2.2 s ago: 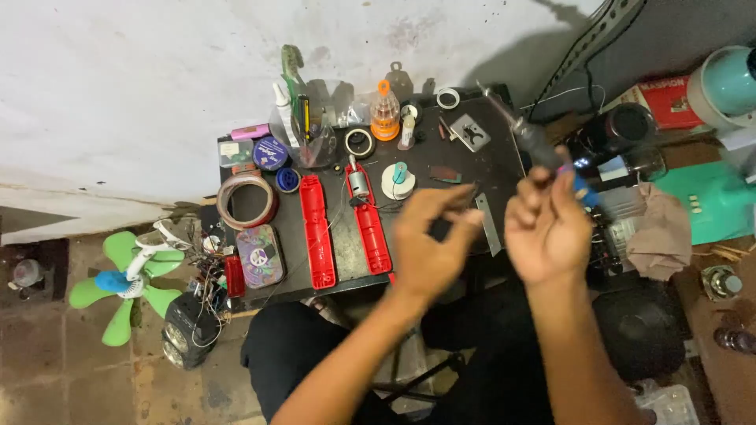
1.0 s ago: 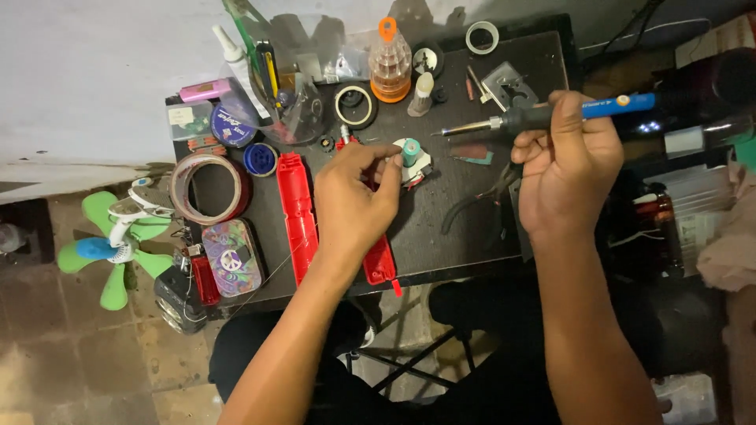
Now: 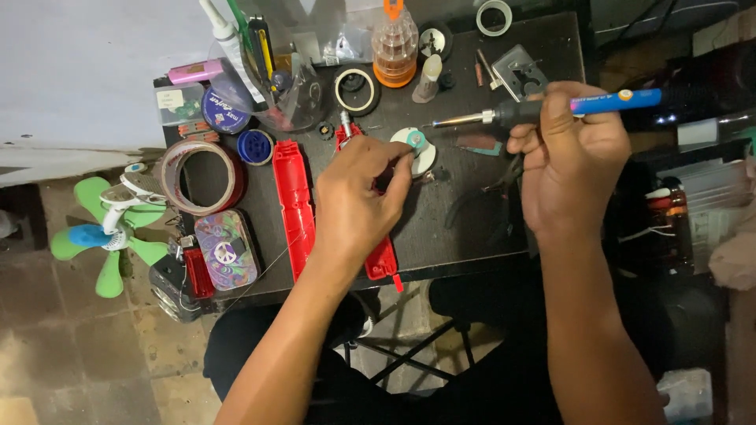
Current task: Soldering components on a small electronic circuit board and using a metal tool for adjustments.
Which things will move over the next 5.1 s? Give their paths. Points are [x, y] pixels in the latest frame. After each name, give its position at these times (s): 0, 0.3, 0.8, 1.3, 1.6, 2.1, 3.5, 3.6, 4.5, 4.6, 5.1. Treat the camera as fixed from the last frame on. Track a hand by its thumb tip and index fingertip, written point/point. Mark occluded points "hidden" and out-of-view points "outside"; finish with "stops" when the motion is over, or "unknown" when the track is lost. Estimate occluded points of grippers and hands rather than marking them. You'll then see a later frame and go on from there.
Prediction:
right hand: [551, 95]/[548, 94] [537, 94]/[535, 94] [538, 90]/[535, 91] [537, 95]/[537, 93] [559, 94]/[558, 92] [534, 109]/[543, 80] [532, 105]/[542, 85] [532, 105]/[540, 86] [545, 102]/[558, 79] [547, 100]/[557, 79] [539, 103]/[550, 79]

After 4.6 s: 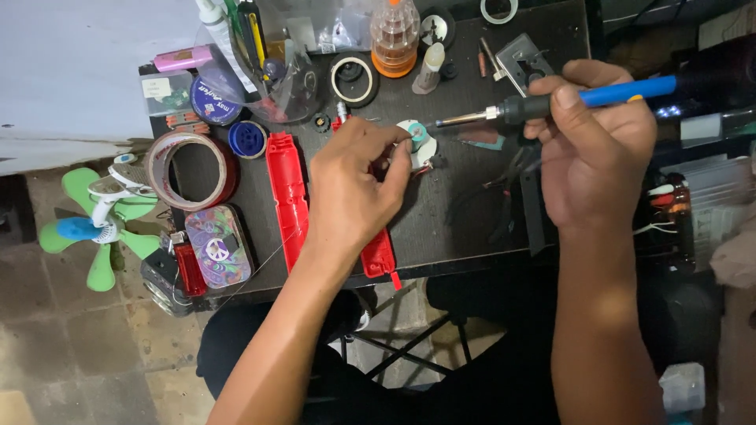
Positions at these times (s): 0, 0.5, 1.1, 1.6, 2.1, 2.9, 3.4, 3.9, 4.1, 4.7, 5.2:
blue-handled soldering iron: [553, 104] [545, 106] [543, 107] [546, 108] [547, 109] [548, 109] [556, 109] [567, 106] [594, 101] [617, 106] [646, 106]
red and black wires with small switch: [423, 166] [425, 164] [426, 165] [424, 163] [424, 163] [424, 167] [425, 165] [423, 164] [423, 170] [424, 224] [429, 221]
left hand: [402, 143]/[410, 142] [402, 146]/[407, 139] [404, 144]/[409, 137] [401, 141]/[409, 135] [402, 140]/[408, 137] [395, 149]/[401, 148] [392, 147]/[403, 154] [400, 144]/[406, 152] [403, 149]/[410, 150] [416, 223]/[432, 227] [414, 229]/[428, 233]
right hand: [558, 93]/[568, 70] [549, 97]/[561, 71] [545, 97]/[558, 71] [538, 101]/[556, 75] [539, 102]/[556, 76] [537, 102]/[556, 78] [544, 104]/[561, 79] [560, 98]/[579, 72] [600, 95]/[616, 66] [625, 100]/[640, 69] [663, 91]/[670, 79]

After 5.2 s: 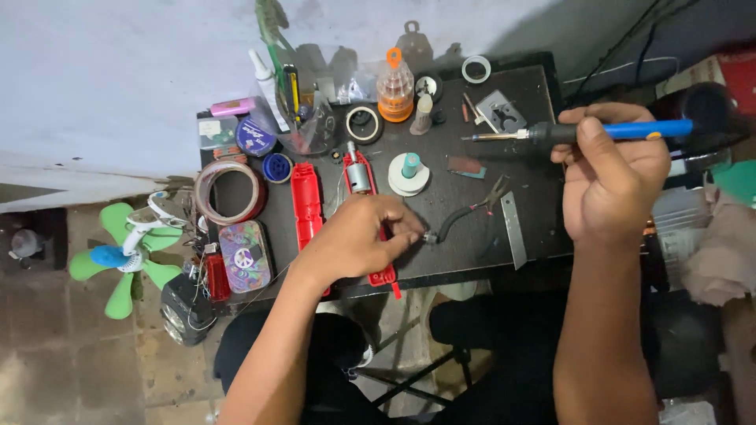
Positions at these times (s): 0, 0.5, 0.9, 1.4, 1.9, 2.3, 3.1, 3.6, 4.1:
blue-handled soldering iron: [576, 133] [574, 137] [573, 136] [572, 138] [575, 137] [586, 134] [573, 137] [557, 130] [514, 134]
thin strand of solder wire: [283, 272] hidden hidden hidden hidden hidden [327, 180] [332, 167] [354, 173]
left hand: [410, 231]/[421, 236] [420, 176]/[412, 153] [419, 167]/[414, 159] [412, 168]/[407, 171] [420, 175]/[398, 163] [362, 150]/[346, 160] [346, 168]/[328, 169] [335, 169]/[340, 165] [371, 155]/[377, 151]
right hand: [585, 122]/[590, 114] [579, 122]/[587, 116] [576, 124]/[587, 116] [576, 124]/[586, 118] [581, 126]/[589, 117] [597, 121]/[606, 114] [585, 125]/[592, 118] [556, 128]/[571, 115] [508, 126]/[515, 117]

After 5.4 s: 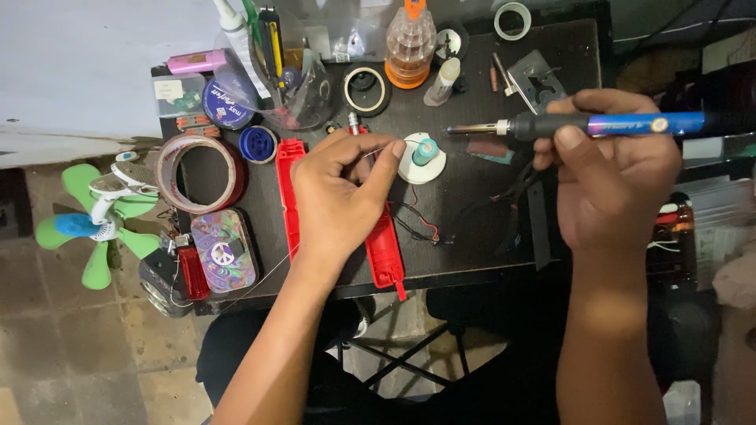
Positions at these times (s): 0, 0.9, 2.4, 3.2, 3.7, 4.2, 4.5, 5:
blue-handled soldering iron: [573, 126] [559, 153] stops
thin strand of solder wire: [372, 153] [379, 159] [380, 163] [384, 165] stops
left hand: [398, 144]/[401, 147] [404, 147]/[406, 150] [406, 148]/[408, 149] [411, 150]/[413, 151] stops
right hand: [561, 132]/[578, 102] [549, 154]/[558, 139] [545, 153]/[550, 140] [546, 154]/[552, 141] [548, 155]/[557, 138] [551, 155]/[558, 141] [546, 154]/[556, 140] [545, 153]/[553, 142]

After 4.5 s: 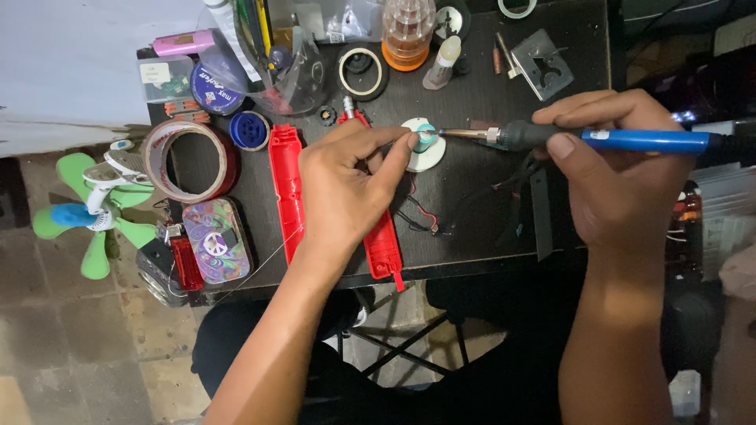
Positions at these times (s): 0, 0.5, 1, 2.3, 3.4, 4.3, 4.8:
blue-handled soldering iron: [569, 138] [567, 138] [569, 139] [592, 131] [586, 136] [597, 133] [632, 128]
thin strand of solder wire: [383, 152] [382, 153] [384, 152] [347, 135] [325, 124] [267, 259] [267, 259]
left hand: [410, 136]/[412, 137] [412, 135]/[414, 138] [412, 136]/[414, 135] [372, 118]/[377, 121] [349, 111]/[352, 102] [424, 148]/[420, 118] [434, 143]/[442, 115]
right hand: [551, 139]/[562, 123] [550, 138]/[559, 125] [549, 139]/[559, 124] [580, 125]/[593, 114] [571, 132]/[578, 126] [581, 129]/[586, 117] [628, 122]/[637, 117]

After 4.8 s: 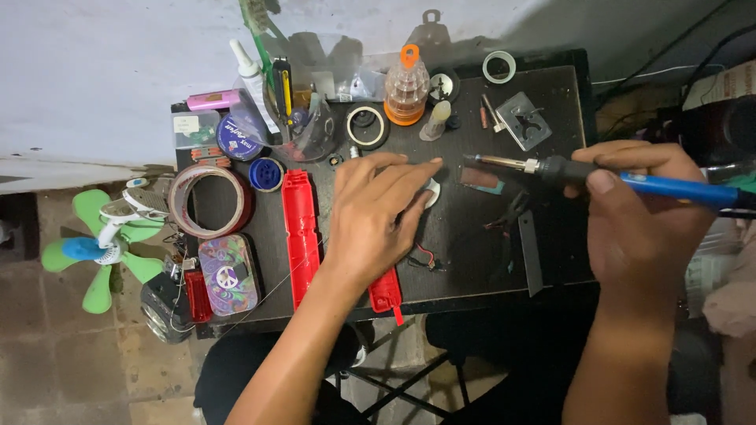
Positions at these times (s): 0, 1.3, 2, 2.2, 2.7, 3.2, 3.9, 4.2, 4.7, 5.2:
blue-handled soldering iron: [597, 177] [609, 178] [620, 178] [620, 178] [612, 179] [593, 181] [585, 183] [579, 183] [561, 184] [554, 183]
red and black wires with small switch: [423, 255] [423, 255] [423, 255] [429, 267] [433, 234] [411, 212] [419, 207] [418, 201] stops
left hand: [430, 187]/[436, 165] [428, 181]/[423, 180] [431, 209]/[429, 195] [431, 283]/[433, 263] [422, 228]/[427, 221] [402, 194]/[408, 193] [408, 194]/[409, 201] [408, 184]/[410, 184] stops
right hand: [592, 173]/[600, 169] [601, 172]/[614, 168] [610, 173]/[624, 166] [609, 172]/[621, 165] [600, 175]/[614, 170] [583, 176]/[591, 170] [570, 180]/[574, 172] [564, 178]/[569, 173] [547, 181]/[551, 173] [540, 181]/[546, 173]

